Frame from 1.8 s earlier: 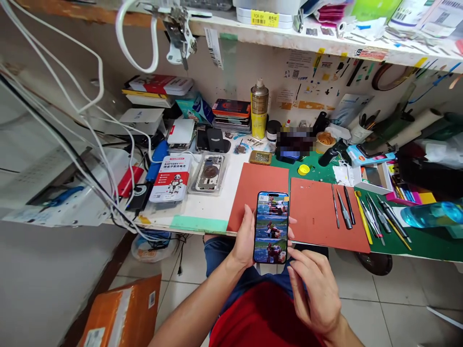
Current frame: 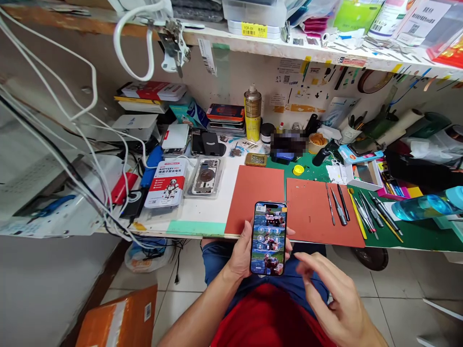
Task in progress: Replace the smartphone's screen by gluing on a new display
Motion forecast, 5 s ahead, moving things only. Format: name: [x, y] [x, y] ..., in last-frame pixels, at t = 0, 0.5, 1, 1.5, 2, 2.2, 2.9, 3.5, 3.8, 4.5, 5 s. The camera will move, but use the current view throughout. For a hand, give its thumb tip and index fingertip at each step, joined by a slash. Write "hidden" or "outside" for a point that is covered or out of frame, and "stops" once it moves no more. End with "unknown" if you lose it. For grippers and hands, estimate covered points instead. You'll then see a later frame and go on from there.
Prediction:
black smartphone: [268, 238] [269, 236] [270, 236] [274, 241] [277, 244] [276, 244] [276, 242] stops
left hand: [249, 220]/[284, 225] [248, 212]/[288, 226] [248, 212]/[289, 224] [251, 217]/[289, 223] [258, 222]/[288, 224] [257, 222]/[284, 224] [257, 219]/[291, 225] stops
right hand: [311, 276]/[295, 260] [282, 296]/[272, 283] [287, 297]/[277, 295] [277, 283]/[272, 266] [272, 273]/[272, 253] [281, 268]/[280, 253] [281, 272]/[277, 258] [271, 284]/[268, 268] [284, 277]/[280, 264] [278, 285]/[274, 271] [285, 276]/[281, 261]

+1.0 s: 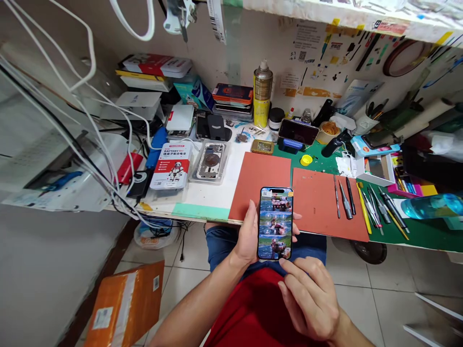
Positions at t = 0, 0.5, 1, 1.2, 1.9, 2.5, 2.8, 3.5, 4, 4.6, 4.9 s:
black smartphone: [275, 224] [279, 229] [281, 232] [280, 232] [281, 230] [280, 230] [280, 229] [279, 228] [279, 228] [282, 230] [283, 230]
left hand: [253, 198]/[296, 213] [257, 204]/[296, 213] [264, 209]/[293, 213] [262, 209]/[289, 213] [263, 206]/[297, 214] [261, 205]/[297, 213] [260, 205]/[295, 211] [260, 203]/[298, 214] [260, 204]/[295, 210] [262, 205]/[296, 213] [264, 206]/[298, 214]
right hand: [289, 283]/[279, 281] [280, 270]/[276, 252] [276, 260]/[277, 240] [285, 255]/[285, 241] [285, 259]/[281, 246] [275, 269]/[272, 254] [287, 264]/[284, 252] [281, 271]/[278, 257] [288, 264]/[285, 249] [288, 259]/[284, 243] [277, 260]/[275, 243]

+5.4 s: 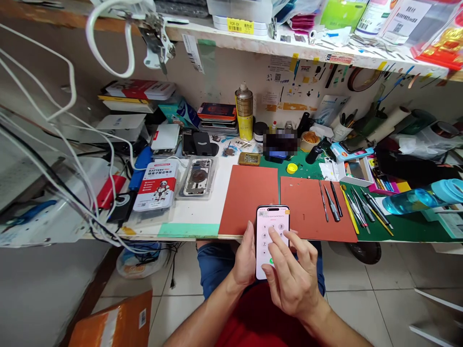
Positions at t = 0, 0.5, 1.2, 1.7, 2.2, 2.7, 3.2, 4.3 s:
left hand: [253, 220]/[285, 221] [249, 216]/[287, 223] [245, 213]/[289, 225] [246, 214]/[289, 226] [245, 215]/[286, 222] [245, 216]/[290, 229] [245, 216]/[290, 229] [250, 218]/[291, 229]
right hand: [270, 264]/[268, 246] [283, 278]/[277, 275] [282, 289]/[276, 277] [283, 288]/[276, 276] [284, 289]/[277, 277] [284, 291]/[277, 280] [285, 291]/[277, 281] [290, 280]/[281, 271]

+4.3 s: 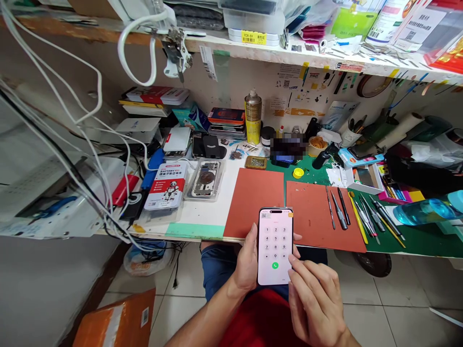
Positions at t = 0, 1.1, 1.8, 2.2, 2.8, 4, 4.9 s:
black smartphone: [276, 246] [273, 245] [269, 238] [266, 236] [267, 237] [269, 239] [272, 242]
left hand: [255, 221]/[297, 235] [255, 220]/[291, 227] [249, 216]/[285, 220] [246, 214]/[280, 215] [246, 216]/[284, 221] [250, 216]/[290, 228] [255, 219]/[292, 232]
right hand: [295, 288]/[286, 278] [296, 274]/[287, 267] [295, 300]/[286, 298] [291, 308]/[281, 295] [292, 304]/[280, 295] [286, 291]/[279, 276] [289, 294]/[278, 285]

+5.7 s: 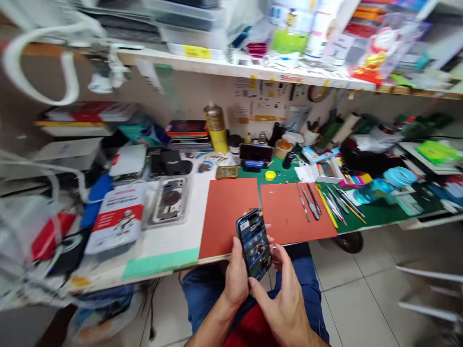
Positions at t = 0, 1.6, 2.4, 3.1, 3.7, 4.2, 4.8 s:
black smartphone: [254, 245] hidden [330, 255] [331, 247] stops
right hand: [257, 278]/[276, 245] [363, 306]/[373, 296] [350, 320]/[353, 306] [340, 294]/[341, 278] [338, 282]/[337, 266] [344, 289]/[342, 274] [344, 297]/[340, 282]

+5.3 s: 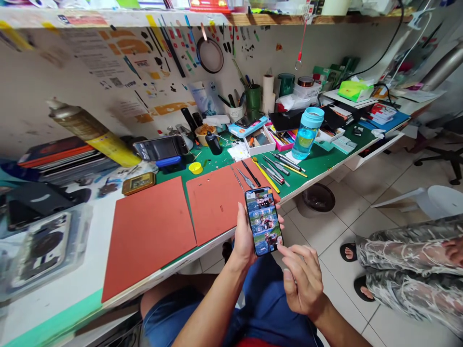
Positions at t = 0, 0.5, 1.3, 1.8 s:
right hand: [289, 271]/[281, 262] [284, 270]/[277, 258] [276, 269]/[270, 253] [264, 255]/[264, 232]

